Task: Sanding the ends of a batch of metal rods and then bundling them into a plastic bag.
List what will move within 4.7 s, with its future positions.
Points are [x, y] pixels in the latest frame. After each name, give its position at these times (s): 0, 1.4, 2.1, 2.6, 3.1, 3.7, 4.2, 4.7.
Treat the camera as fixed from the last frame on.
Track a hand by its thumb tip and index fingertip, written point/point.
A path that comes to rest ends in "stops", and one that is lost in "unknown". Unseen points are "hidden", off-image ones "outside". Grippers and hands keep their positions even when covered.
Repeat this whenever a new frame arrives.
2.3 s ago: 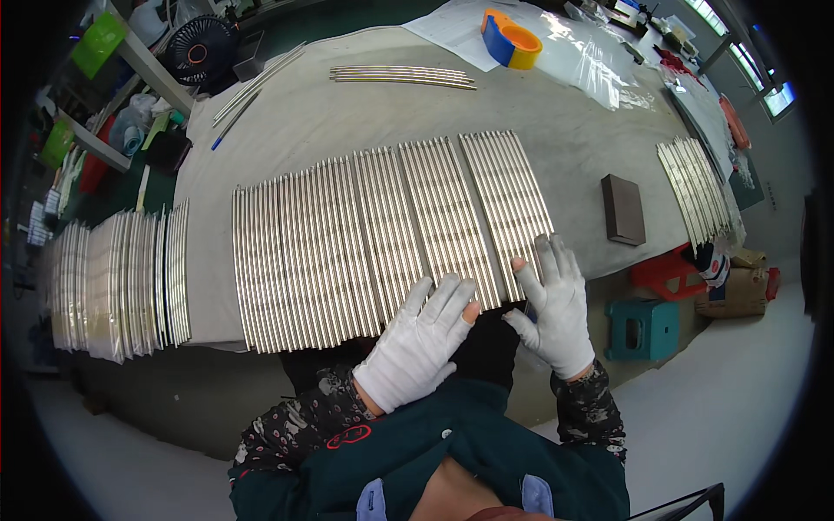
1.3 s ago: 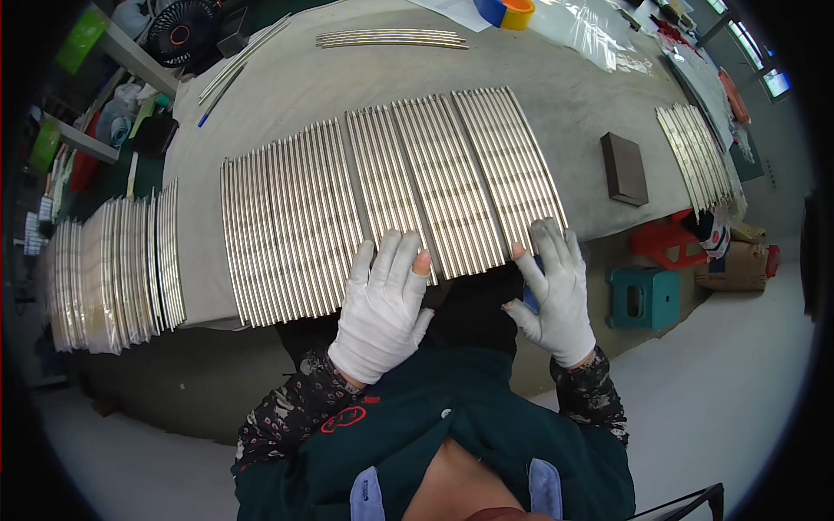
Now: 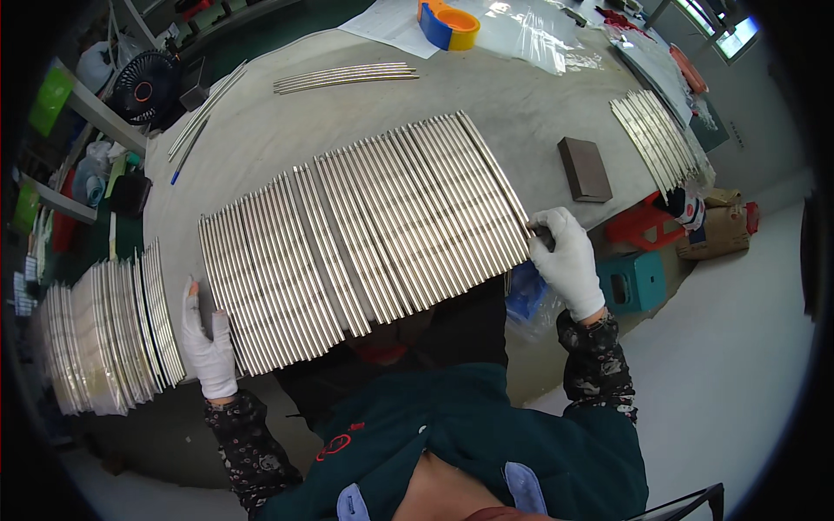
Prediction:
brown sanding block: [585, 169] [582, 167] [547, 214] [541, 199] [551, 213] [578, 156] stops
large bundle of metal rods: [302, 260] [287, 219] [287, 219] [287, 219] [287, 219] [287, 219] [287, 219] [305, 268]
smaller batch of metal rods: [469, 195] [484, 209] [472, 207] [473, 207] [475, 207] [477, 206] [469, 191] [469, 191]
left hand: [216, 311]/[193, 286] [471, 199]/[486, 155] [473, 206]/[482, 162] [476, 202]/[483, 162] unknown
right hand: [539, 239]/[534, 223] [561, 195]/[587, 162] [533, 263]/[543, 217] [530, 243]/[540, 199] [534, 254]/[546, 213] [554, 179]/[577, 149] [558, 176]/[581, 148] [568, 172]/[586, 145]

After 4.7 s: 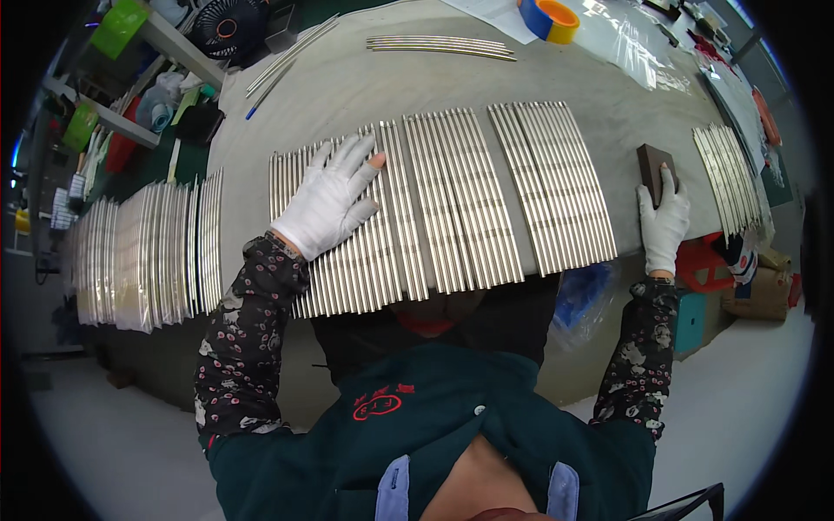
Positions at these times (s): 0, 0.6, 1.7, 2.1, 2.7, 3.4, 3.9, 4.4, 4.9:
brown sanding block: [657, 171] [639, 165] hidden hidden [647, 216] stops
large bundle of metal rods: [371, 221] [376, 214] [376, 222] [369, 212] [373, 224] [370, 258] [380, 248] [409, 198] [367, 119]
clear plastic bag: [615, 42] [615, 42] [613, 36] [604, 77] [596, 72] stops
left hand: [377, 205]/[382, 155] [368, 297]/[383, 238] [304, 248]/[287, 208] [311, 203]/[296, 166] [344, 173]/[333, 140] [302, 263]/[294, 202] [373, 292]/[408, 287] [431, 212]/[427, 156] [416, 173]/[390, 106]
right hand: [641, 188]/[663, 166] [622, 166]/[642, 136] [644, 69]/[646, 70] [527, 93]/[535, 79] [362, 180]/[378, 125] [452, 247]/[467, 216] [410, 318]/[396, 290] [430, 131]/[415, 230] [304, 171]/[318, 102]

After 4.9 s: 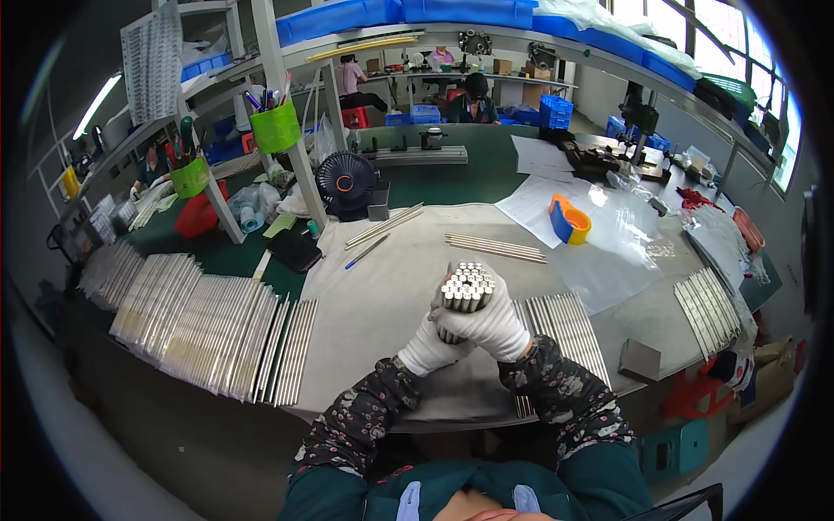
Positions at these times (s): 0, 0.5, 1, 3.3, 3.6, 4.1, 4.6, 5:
brown sanding block: [639, 359] [639, 359] [639, 360] [454, 252] [481, 237] [635, 323] [641, 329] [641, 329]
large bundle of metal rods: [464, 300] [468, 302] [456, 300] [462, 323] [466, 312] stops
left hand: [477, 343]/[467, 292] [495, 296]/[482, 264] [481, 284]/[468, 259] [492, 284]/[483, 249] [492, 292]/[477, 265] [495, 295]/[479, 267] stops
right hand: [429, 325]/[441, 281] [451, 307]/[462, 243] [623, 364]/[641, 313] [452, 270]/[453, 231] [472, 258]/[476, 217] [626, 321]/[649, 312] [476, 292]/[474, 256] [484, 287]/[483, 257]

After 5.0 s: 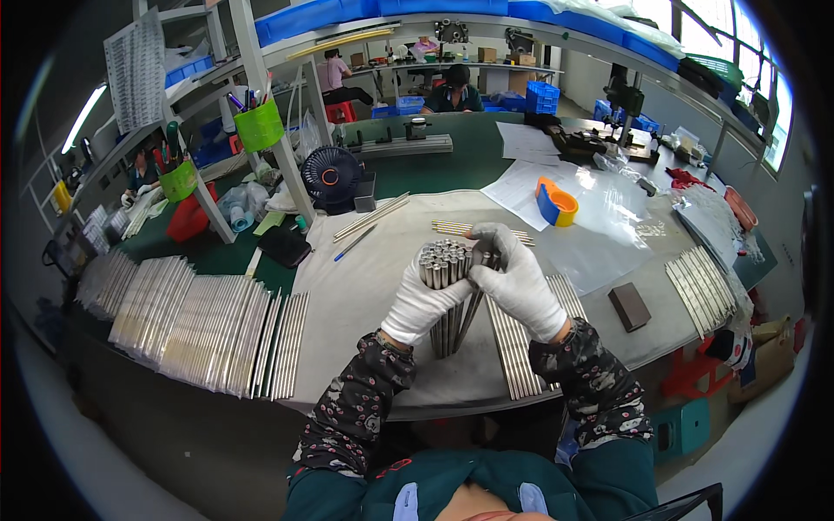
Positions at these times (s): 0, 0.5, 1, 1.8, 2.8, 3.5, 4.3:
left hand: [475, 281]/[464, 250] [470, 278]/[461, 253] [462, 269]/[449, 250] [458, 272]/[450, 255] [454, 275]/[451, 257] [451, 273]/[451, 260] [448, 277]/[450, 266]
right hand: [467, 269]/[465, 240] [470, 259]/[470, 244] [463, 263]/[467, 242] [458, 257]/[457, 240] [455, 256]/[449, 234] [452, 258]/[448, 239] [452, 259]/[443, 240]

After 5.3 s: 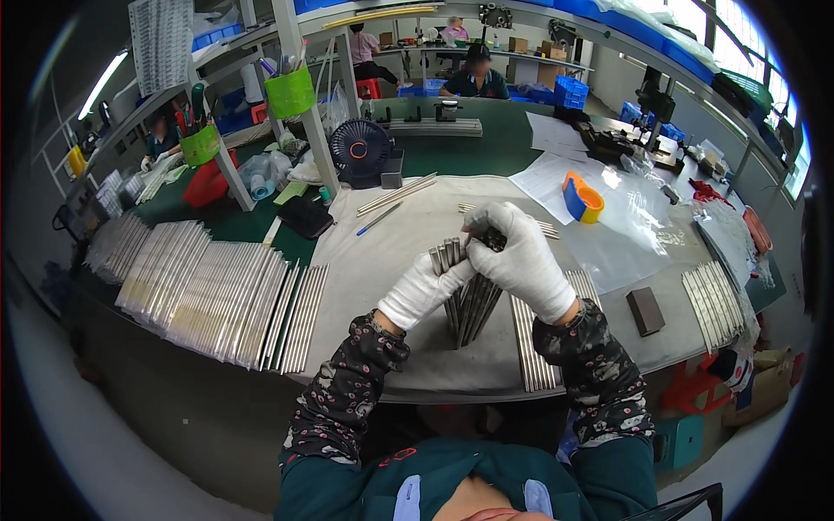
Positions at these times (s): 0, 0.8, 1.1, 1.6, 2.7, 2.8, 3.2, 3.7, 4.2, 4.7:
brown sanding block: [645, 311] [645, 311] [645, 311] [645, 311] [562, 273] [557, 270] [567, 274] [567, 274] [567, 274] [555, 269]
large bundle of metal rods: [467, 287] [485, 281] [487, 275] [477, 276] [491, 279] [490, 277] [492, 285] [468, 341] [489, 264] [488, 270]
left hand: [474, 260]/[478, 257] [498, 308]/[498, 274] [505, 300]/[503, 266] [504, 279]/[489, 244] [516, 278]/[505, 244] [513, 276]/[503, 242] [485, 345]/[475, 306] [507, 292]/[504, 298] [516, 271]/[506, 242] [513, 270]/[509, 246]
right hand: [472, 248]/[459, 232] [460, 295]/[468, 214] [468, 288]/[473, 213] [525, 292]/[540, 231] [557, 288]/[571, 266] [555, 300]/[573, 263] [474, 287]/[478, 252] [417, 411]/[423, 400] [470, 321]/[464, 311] [538, 285]/[569, 252]

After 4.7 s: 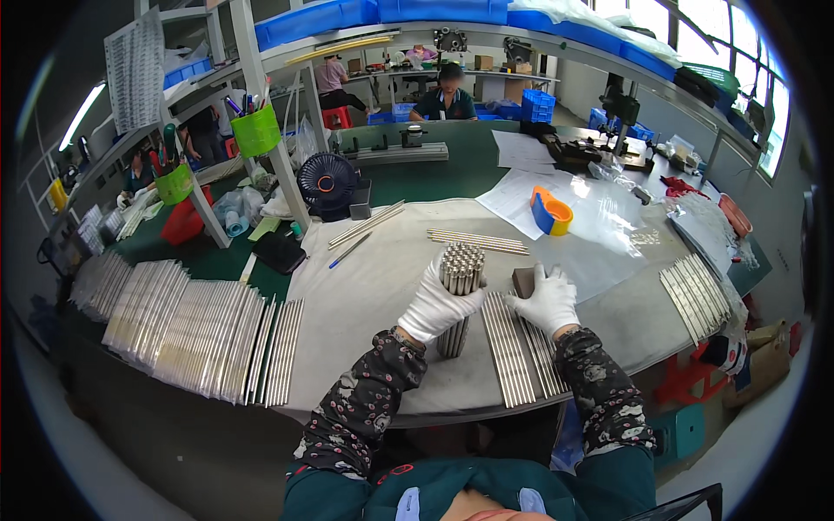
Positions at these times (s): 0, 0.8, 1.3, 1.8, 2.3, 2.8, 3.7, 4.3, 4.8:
brown sanding block: [529, 285] [463, 226] [452, 240] [475, 207] [505, 206] [632, 299] [628, 312] stops
left hand: [484, 292]/[477, 268] [485, 270]/[475, 235] [479, 266]/[463, 240] [486, 272]/[474, 245] [484, 279]/[477, 249] [484, 280]/[475, 255] [470, 340]/[463, 321] [483, 311]/[475, 267] [471, 326]/[465, 288]
right hand: [514, 302]/[543, 266] [474, 256]/[461, 219] [461, 269]/[444, 233] [481, 239]/[470, 193] [506, 231]/[502, 195] [616, 304]/[634, 288] [432, 239]/[439, 230] [426, 284]/[452, 231] [431, 292]/[447, 269]

